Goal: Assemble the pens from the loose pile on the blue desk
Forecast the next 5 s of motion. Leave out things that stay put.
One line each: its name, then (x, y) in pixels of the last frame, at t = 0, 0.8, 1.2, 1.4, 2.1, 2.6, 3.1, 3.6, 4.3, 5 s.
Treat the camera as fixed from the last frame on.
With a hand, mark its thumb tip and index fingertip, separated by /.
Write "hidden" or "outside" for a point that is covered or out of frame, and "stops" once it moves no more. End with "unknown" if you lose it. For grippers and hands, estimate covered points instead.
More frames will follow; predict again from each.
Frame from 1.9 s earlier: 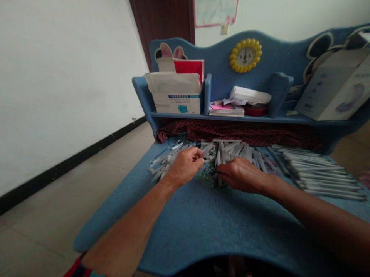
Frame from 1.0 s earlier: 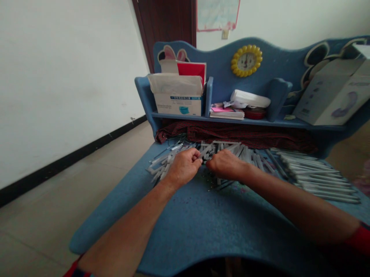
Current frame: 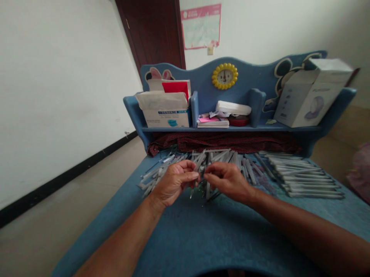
translucent grey pen barrel: (193, 187) (191, 183) (193, 183) (192, 184) (195, 184) (184, 161) (174, 155) (172, 154) (177, 156) (194, 162)
thin pen ink refill: (203, 177) (224, 151) (231, 146) (232, 145) (216, 158) hidden hidden hidden hidden hidden
left hand: (200, 175)/(197, 169) (201, 175)/(198, 172) (204, 178)/(201, 175) (204, 179)/(201, 175) (205, 179)/(204, 178) (190, 164)/(188, 160) (180, 157)/(177, 155) (178, 156)/(176, 155) (182, 159)/(180, 158) (197, 171)/(196, 169)
right hand: (205, 176)/(204, 180) (230, 141)/(231, 144) (236, 136)/(238, 139) (236, 136)/(238, 139) (222, 149)/(224, 153) (211, 167)/(210, 168) (201, 174)/(201, 177) (198, 171)/(199, 172) (194, 174)/(193, 175) (214, 164)/(216, 164)

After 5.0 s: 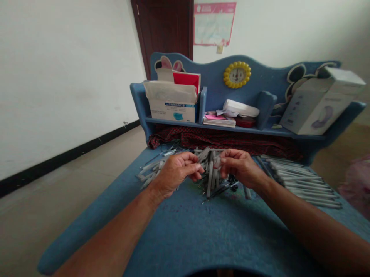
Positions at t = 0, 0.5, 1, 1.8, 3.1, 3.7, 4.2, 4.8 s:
translucent grey pen barrel: (199, 158) (208, 166) (191, 155) (193, 155) stops
small pen tip: (220, 160) (228, 156) (213, 174) (207, 177) (206, 184) (212, 179) (213, 180) (213, 175)
left hand: (203, 167)/(200, 164) (210, 172)/(207, 169) (197, 158)/(195, 152) (199, 160)/(197, 154) (204, 161)/(200, 157) (206, 161)/(201, 162) stops
right hand: (221, 161)/(221, 161) (231, 155)/(231, 156) (213, 175)/(215, 174) (209, 181)/(206, 176) (204, 185)/(205, 186) (209, 181)/(208, 183) (209, 181)/(209, 184) (210, 177)/(209, 180)

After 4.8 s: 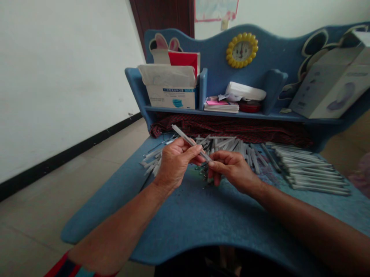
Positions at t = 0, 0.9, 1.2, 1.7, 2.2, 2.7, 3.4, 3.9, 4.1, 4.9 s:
translucent grey pen barrel: (191, 143) (200, 151) (203, 156) hidden hidden hidden (204, 188) (197, 188) (194, 189) (191, 191)
small black pen cap: hidden hidden hidden (237, 146) (232, 147) (228, 148) (224, 147) hidden hidden hidden
left hand: (203, 148)/(198, 148) (207, 155)/(204, 157) (208, 159)/(204, 164) (211, 168)/(205, 174) (214, 173)/(208, 178) (214, 174)/(207, 180) (217, 177)/(208, 183) (214, 177)/(205, 184) stops
right hand: (207, 164)/(207, 167) (238, 172)/(234, 172) (238, 171)/(235, 174) (240, 148)/(236, 147) (235, 147)/(231, 146) (231, 149)/(227, 148) (228, 148)/(225, 148) (228, 155)/(226, 155) (227, 157)/(229, 162) (226, 154)/(232, 165)

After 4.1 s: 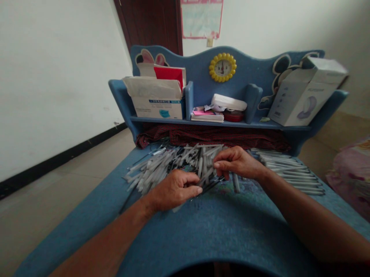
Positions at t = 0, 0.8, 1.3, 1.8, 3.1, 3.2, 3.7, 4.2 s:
left hand: (201, 190)/(192, 197) (200, 190)/(191, 196) (200, 190)/(193, 196) (198, 188)/(194, 192) (194, 174)/(192, 174) (195, 176)/(193, 177) (198, 180)/(195, 183) (201, 175)/(199, 173)
right hand: (213, 167)/(216, 173) (212, 165)/(219, 175) (210, 168)/(216, 173) (206, 168)/(222, 176) (271, 158)/(285, 167) (270, 165)/(281, 173) (260, 177)/(270, 179) (236, 183)/(243, 187)

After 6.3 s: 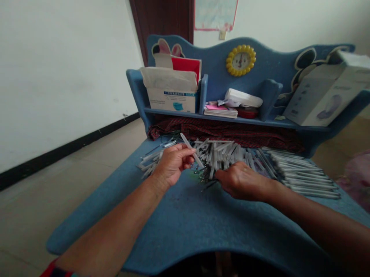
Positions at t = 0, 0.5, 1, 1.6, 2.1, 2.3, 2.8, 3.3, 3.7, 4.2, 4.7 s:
thin pen ink refill: (213, 180) (215, 175) (216, 174) (208, 143) hidden hidden hidden hidden hidden hidden hidden
left hand: (197, 152)/(193, 152) (195, 149)/(190, 148) (199, 152)/(195, 152) (186, 144)/(188, 146) (191, 147)/(196, 146) (186, 145)/(189, 144) (191, 148)/(195, 148) (193, 149)/(194, 149) (194, 150)/(195, 149) (199, 152)/(200, 152) (202, 152)/(201, 153)
right hand: (224, 180)/(223, 183) (224, 180)/(221, 185) (222, 176)/(218, 181) (210, 137)/(216, 142) (209, 140)/(214, 146) (218, 170)/(222, 174) (224, 183)/(225, 188) (223, 185)/(220, 187) (219, 174)/(221, 174) (214, 167)/(219, 165) (214, 169)/(219, 167)

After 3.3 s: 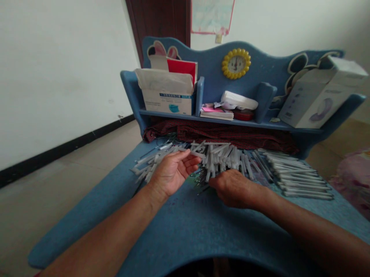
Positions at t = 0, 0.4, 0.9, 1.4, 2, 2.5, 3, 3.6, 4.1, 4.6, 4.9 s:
small pen tip: hidden (216, 172) (212, 167) stops
left hand: (189, 152)/(191, 152) (191, 153)/(191, 153) (196, 156)/(196, 156) (198, 156)/(197, 156) (197, 156)/(196, 156) (199, 156)/(196, 155) (200, 155)/(196, 154) (201, 156)/(197, 154) stops
right hand: (220, 188)/(217, 191) (216, 178)/(217, 178) (211, 171)/(216, 168) (211, 173)/(216, 170) (212, 171)/(214, 171) (211, 167)/(215, 180) (211, 169)/(215, 181) (213, 164)/(211, 179) (212, 163)/(209, 181) (212, 164)/(211, 176) (212, 164)/(212, 177)

